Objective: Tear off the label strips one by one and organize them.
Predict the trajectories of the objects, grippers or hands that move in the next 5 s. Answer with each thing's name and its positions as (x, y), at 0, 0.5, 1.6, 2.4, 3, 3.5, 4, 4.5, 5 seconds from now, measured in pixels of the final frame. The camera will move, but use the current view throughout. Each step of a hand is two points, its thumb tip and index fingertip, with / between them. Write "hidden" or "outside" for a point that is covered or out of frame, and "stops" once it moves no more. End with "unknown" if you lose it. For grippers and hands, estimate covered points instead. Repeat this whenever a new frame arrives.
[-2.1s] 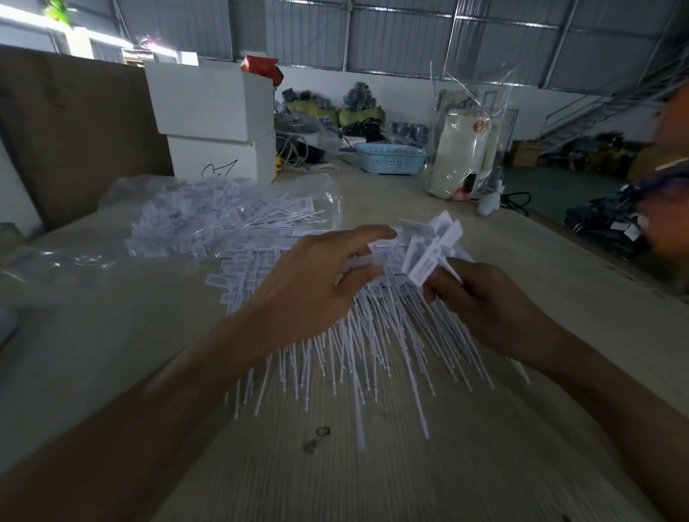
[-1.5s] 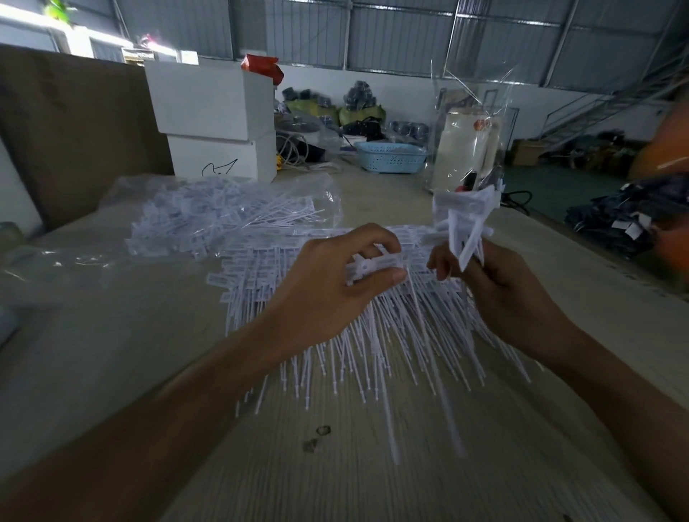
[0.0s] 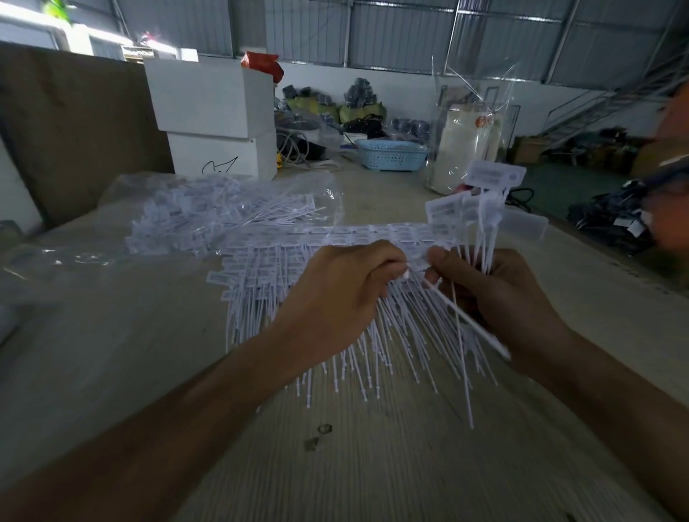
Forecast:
bunch of white label ties: (482, 213) (475, 214) (486, 215) (480, 246) (520, 232) (513, 219) (446, 246) (450, 250) (403, 259)
short strip of white label ties: (409, 267) (403, 263) (406, 243) (411, 247) (427, 246) (417, 258) (393, 266) (387, 241) hidden
left hand: (395, 258)/(400, 262) (386, 254)/(399, 273) (394, 252)/(401, 232) (410, 252)/(397, 277) (413, 247)/(421, 273) (411, 250)/(415, 301) (423, 271)/(403, 299) (387, 238)/(390, 282) (456, 252)/(439, 169)
right hand: (437, 250)/(428, 289) (437, 247)/(429, 287) (453, 238)/(440, 282) (431, 272)/(420, 288) (455, 252)/(440, 275) (456, 258)/(471, 303) (423, 260)/(431, 307) (429, 263)/(420, 306) (411, 288)/(398, 295)

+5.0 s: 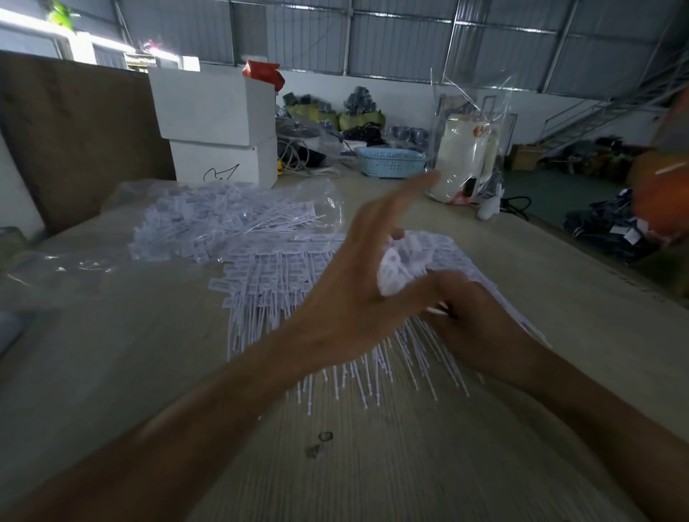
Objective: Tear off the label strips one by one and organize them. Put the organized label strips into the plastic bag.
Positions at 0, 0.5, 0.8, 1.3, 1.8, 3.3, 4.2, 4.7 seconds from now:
bunch of white label ties: (403, 269) (402, 289) (391, 306) (391, 275) (390, 274) (246, 233) hidden hidden
clear plastic bag of labels: (223, 220) (223, 220) (223, 220) (223, 220) (223, 220) (235, 206) (210, 182) (223, 197)
left hand: (454, 265)/(438, 184) (442, 270)/(404, 275) (417, 257)/(374, 288) (431, 279)/(400, 277) (418, 257)/(412, 248) (190, 159)/(203, 168) (197, 106)/(194, 75) (214, 60)/(228, 29)
right hand: (410, 297)/(397, 304) (395, 302)/(392, 317) (387, 319)/(362, 314) (402, 330)/(422, 354) (405, 305)/(393, 323) (307, 241)/(310, 249) (195, 209)/(200, 192) (380, 272)/(372, 271)

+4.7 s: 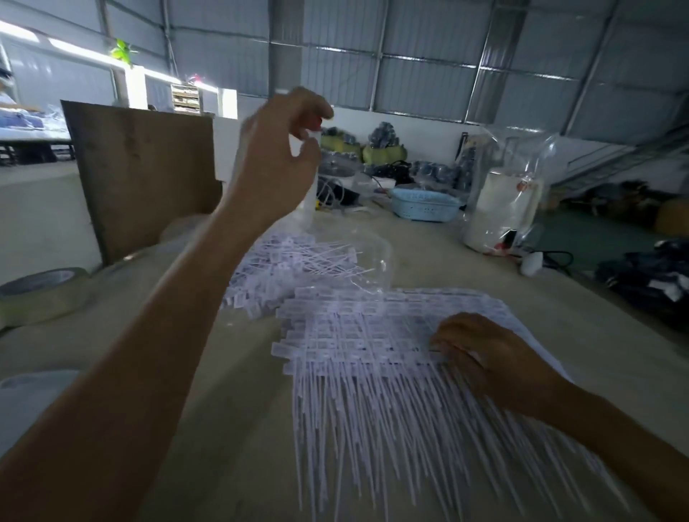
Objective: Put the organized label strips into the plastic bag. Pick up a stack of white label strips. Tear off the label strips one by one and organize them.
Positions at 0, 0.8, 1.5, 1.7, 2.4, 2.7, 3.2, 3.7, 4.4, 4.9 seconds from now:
clear plastic bag of labels: (296, 264) (285, 278) stops
long strip of white label ties: hidden (430, 297) (418, 341) (392, 339) (366, 356) (366, 356) (375, 360) (376, 357) (373, 355) (368, 351)
bunch of white label ties: hidden hidden hidden hidden hidden hidden (540, 336) (532, 343) (530, 333) (520, 324)
left hand: (310, 142)/(328, 116) (379, 298)/(381, 292) (341, 328)/(349, 314) (440, 337)/(439, 305) (460, 366)/(479, 358) (488, 361)/(487, 349) (500, 372)/(500, 352) (474, 354)/(471, 325) (470, 349)/(465, 356) (480, 357)/(477, 355)
right hand: (447, 348)/(436, 344) (488, 297)/(476, 291) (521, 364)/(504, 360) (507, 365)/(489, 346) (509, 359)/(510, 375) (513, 351)/(511, 335) (549, 318)/(530, 350) (520, 337)/(528, 372) (511, 347)/(508, 373) (516, 337)/(528, 376)

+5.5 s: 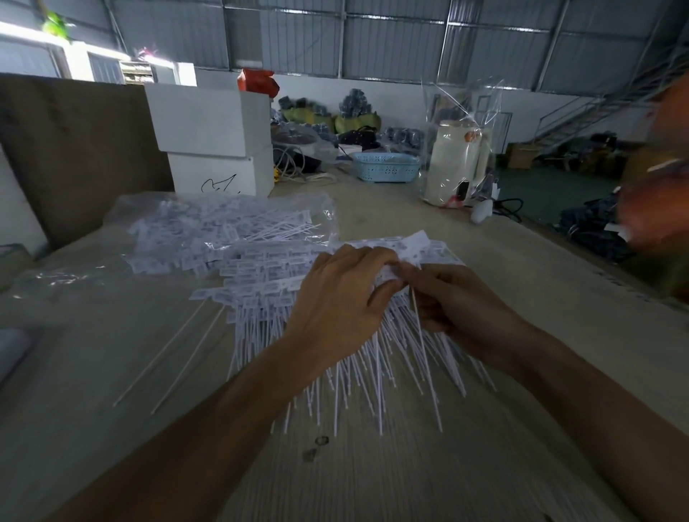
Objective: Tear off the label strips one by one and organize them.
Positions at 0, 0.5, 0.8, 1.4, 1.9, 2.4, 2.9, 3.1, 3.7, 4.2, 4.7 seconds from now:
long strip of white label ties: (299, 283) (296, 281) (292, 279) (299, 227) (281, 242) (302, 264) (319, 267) (320, 272) (318, 278) (318, 280) (314, 283)
bunch of white label ties: (415, 248) (419, 247) (427, 237) (417, 249) (490, 201) (425, 220) (442, 222) (437, 224) (429, 231) (434, 228) (446, 228)
left hand: (399, 279)/(395, 261) (372, 282)/(384, 257) (375, 272)/(386, 259) (359, 263)/(378, 254) (370, 250)/(376, 226) (390, 265)/(394, 241) (381, 268)/(383, 240) (378, 266)/(377, 251) (375, 260)/(381, 263) (384, 276)/(388, 259) (393, 281)/(391, 260)
right hand: (402, 262)/(428, 294) (407, 262)/(394, 287) (408, 263)/(408, 290) (404, 257)/(413, 294) (474, 226)/(461, 250) (418, 240)/(400, 287) (426, 241)/(429, 272) (417, 248)/(421, 284) (416, 255)/(424, 286) (421, 253)/(435, 288) (432, 244)/(425, 273)

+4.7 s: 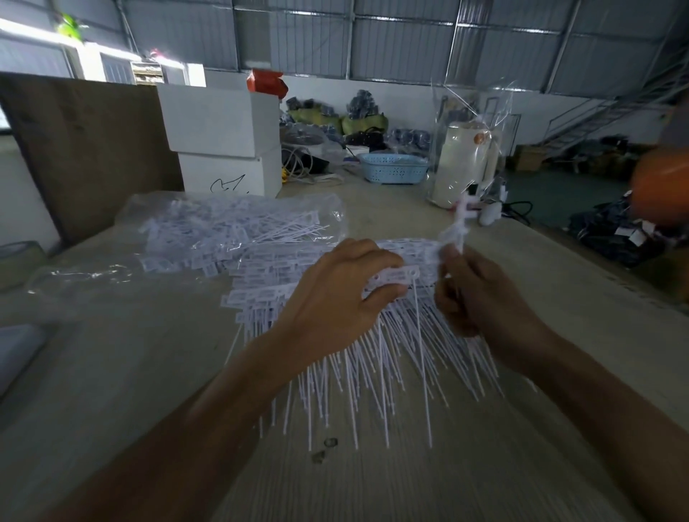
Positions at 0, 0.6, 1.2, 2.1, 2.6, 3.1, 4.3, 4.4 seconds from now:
long strip of white label ties: (323, 285) (341, 274) (335, 268) (335, 283) (331, 272) (355, 278) (369, 287) (369, 288)
bunch of white label ties: (458, 231) (451, 225) (445, 220) (556, 200) (431, 230) (441, 228) (436, 231) (487, 218)
left hand: (403, 284)/(401, 262) (404, 276)/(404, 249) (389, 271)/(391, 257) (401, 276)/(406, 274) (405, 285)/(405, 260) (391, 271)/(402, 255) (400, 285)/(396, 279) (399, 294)/(392, 282)
right hand: (443, 247)/(436, 276) (432, 253)/(449, 286) (423, 260)/(433, 293) (535, 210)/(525, 237) (423, 249)/(429, 295) (422, 263)/(441, 291) (426, 262)/(430, 287) (471, 239)/(462, 259)

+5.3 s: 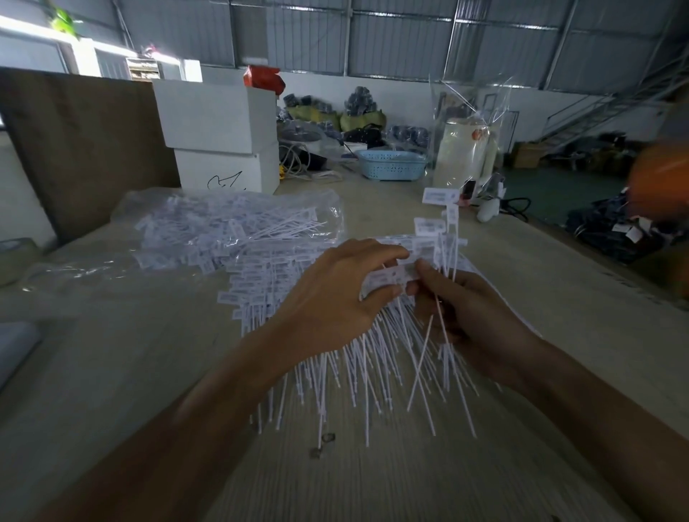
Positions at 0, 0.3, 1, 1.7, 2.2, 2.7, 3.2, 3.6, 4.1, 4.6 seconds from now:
long strip of white label ties: (379, 279) (380, 271) (390, 288) (381, 280) (395, 268) (395, 267) (394, 271) stops
bunch of white label ties: (441, 228) (443, 228) (474, 217) (432, 233) (459, 223) (452, 220) (447, 225) (441, 235) (471, 220) (481, 214)
left hand: (396, 281)/(405, 249) (387, 271)/(396, 250) (396, 275)/(409, 276) (409, 288)/(406, 266) (385, 272)/(393, 252) (381, 262)/(391, 258) (375, 257)/(382, 277) (375, 265)/(380, 287) (404, 278)/(411, 267) (404, 284)/(409, 257)
right hand: (420, 262)/(409, 300) (418, 259)/(418, 298) (456, 236)/(449, 277) (409, 271)/(414, 312) (424, 258)/(427, 292) (427, 263)/(424, 299) (421, 271)/(422, 306) (422, 271)/(427, 301) (450, 248)/(432, 295) (453, 247)/(434, 280)

